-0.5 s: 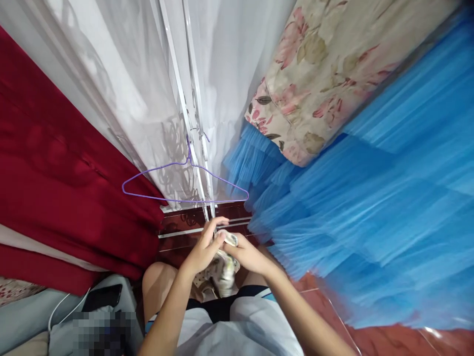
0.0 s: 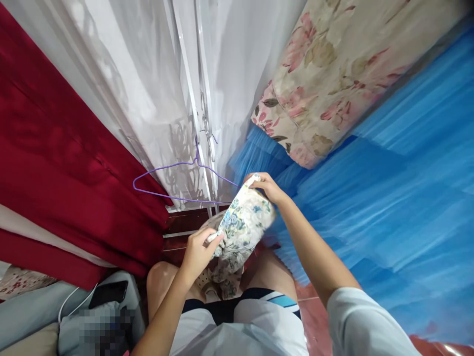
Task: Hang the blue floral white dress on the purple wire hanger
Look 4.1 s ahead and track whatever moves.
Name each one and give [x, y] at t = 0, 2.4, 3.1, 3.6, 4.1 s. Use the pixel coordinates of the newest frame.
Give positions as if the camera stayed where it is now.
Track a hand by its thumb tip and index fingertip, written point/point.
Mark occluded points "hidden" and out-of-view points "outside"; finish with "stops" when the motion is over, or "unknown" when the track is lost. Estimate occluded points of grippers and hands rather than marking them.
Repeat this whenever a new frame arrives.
white dress with blue floral print: [241, 229] [212, 226] [212, 221] [207, 222] [226, 214]
purple wire hanger: [197, 176] [229, 158] [215, 171] stops
left hand: [220, 238]/[218, 244] [183, 205]/[206, 207] [202, 244]/[199, 235] [207, 251]/[203, 245] [217, 243]/[216, 247]
right hand: [248, 188]/[247, 187] [273, 193]/[271, 201] [222, 238]/[222, 251] [215, 248]/[219, 258] [215, 241]/[216, 249]

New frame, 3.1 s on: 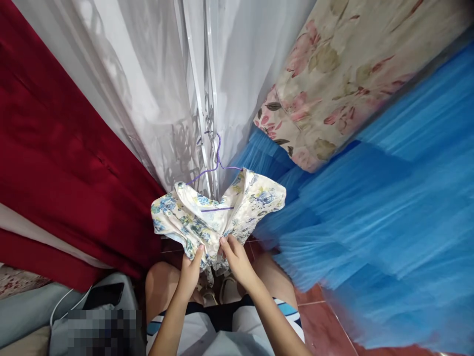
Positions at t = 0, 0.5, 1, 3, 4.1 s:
white dress with blue floral print: [213, 222] [209, 223] [228, 216] [238, 220] [232, 245]
left hand: [203, 246]/[199, 237] [208, 254]/[204, 248] [218, 245]/[217, 250] [204, 221]/[208, 222] [184, 234]/[183, 226]
right hand: [223, 241]/[223, 254] [217, 250]/[220, 261] [217, 243]/[217, 252] [242, 241]/[244, 232] [272, 231]/[253, 219]

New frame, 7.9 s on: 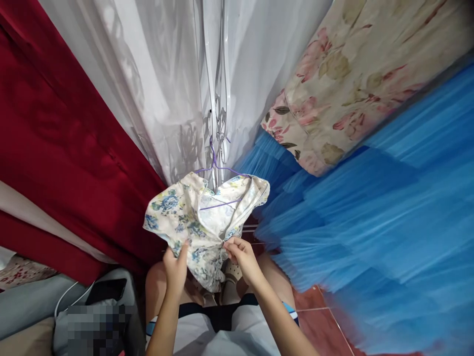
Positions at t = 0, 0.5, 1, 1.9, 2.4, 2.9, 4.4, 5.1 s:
white dress with blue floral print: [201, 229] [205, 216] [216, 219] [224, 221] [245, 272] [251, 234] [206, 217] [210, 231]
right hand: [224, 244]/[227, 252] [226, 229]/[227, 235] [225, 191]/[227, 199] [219, 237]/[220, 238] [245, 249]/[253, 260] [275, 188]/[274, 191] [255, 192]/[256, 188] [236, 232]/[227, 217]

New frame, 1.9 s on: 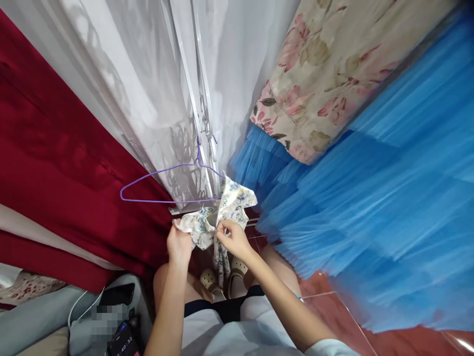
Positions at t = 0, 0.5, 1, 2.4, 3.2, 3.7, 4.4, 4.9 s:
white dress with blue floral print: [220, 218] [243, 265] [247, 228] [201, 215] [206, 229] [210, 238] [211, 228] [207, 220]
purple wire hanger: [196, 175] [196, 175] [196, 175] [196, 175] hidden hidden [215, 169] [215, 169]
left hand: [184, 218]/[190, 223] [245, 247]/[244, 225] [210, 221]/[202, 227] [171, 178]/[165, 175] unknown
right hand: [217, 234]/[218, 234] [241, 242]/[250, 252] [267, 180]/[267, 184] [248, 187]/[250, 182] [229, 227]/[221, 213] [289, 195]/[281, 195] [275, 186]/[271, 195] [221, 231]/[223, 243]

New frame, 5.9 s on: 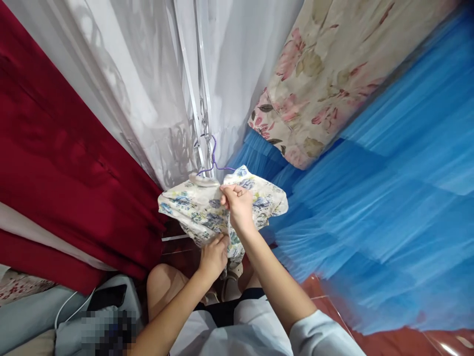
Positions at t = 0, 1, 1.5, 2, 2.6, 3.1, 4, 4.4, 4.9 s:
white dress with blue floral print: [218, 213] [217, 203] [242, 225] [230, 263] [224, 240] [219, 224] [219, 211] stops
left hand: [226, 248]/[234, 243] [156, 178]/[158, 180] [208, 218]/[209, 221] [236, 232]/[237, 224] [180, 236]/[182, 235] [156, 216]/[160, 219] [169, 177]/[170, 179] [171, 193]/[170, 178] [151, 179]/[160, 173]
right hand: [222, 187]/[223, 196] [220, 211]/[225, 217] [253, 222]/[253, 224] [236, 245]/[231, 249] [247, 216]/[244, 206] [229, 190]/[229, 189] [238, 182]/[232, 178] stops

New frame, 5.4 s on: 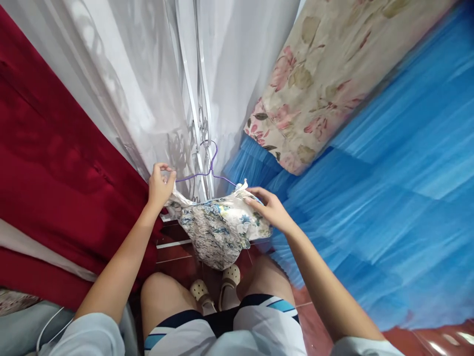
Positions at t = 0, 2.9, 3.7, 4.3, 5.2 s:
white dress with blue floral print: [218, 225] [195, 228] [200, 212] [202, 218] [207, 213]
right hand: [246, 200]/[244, 198] [216, 231]/[220, 240] [208, 234]/[211, 239] [199, 184]/[203, 194] [203, 233]/[206, 237]

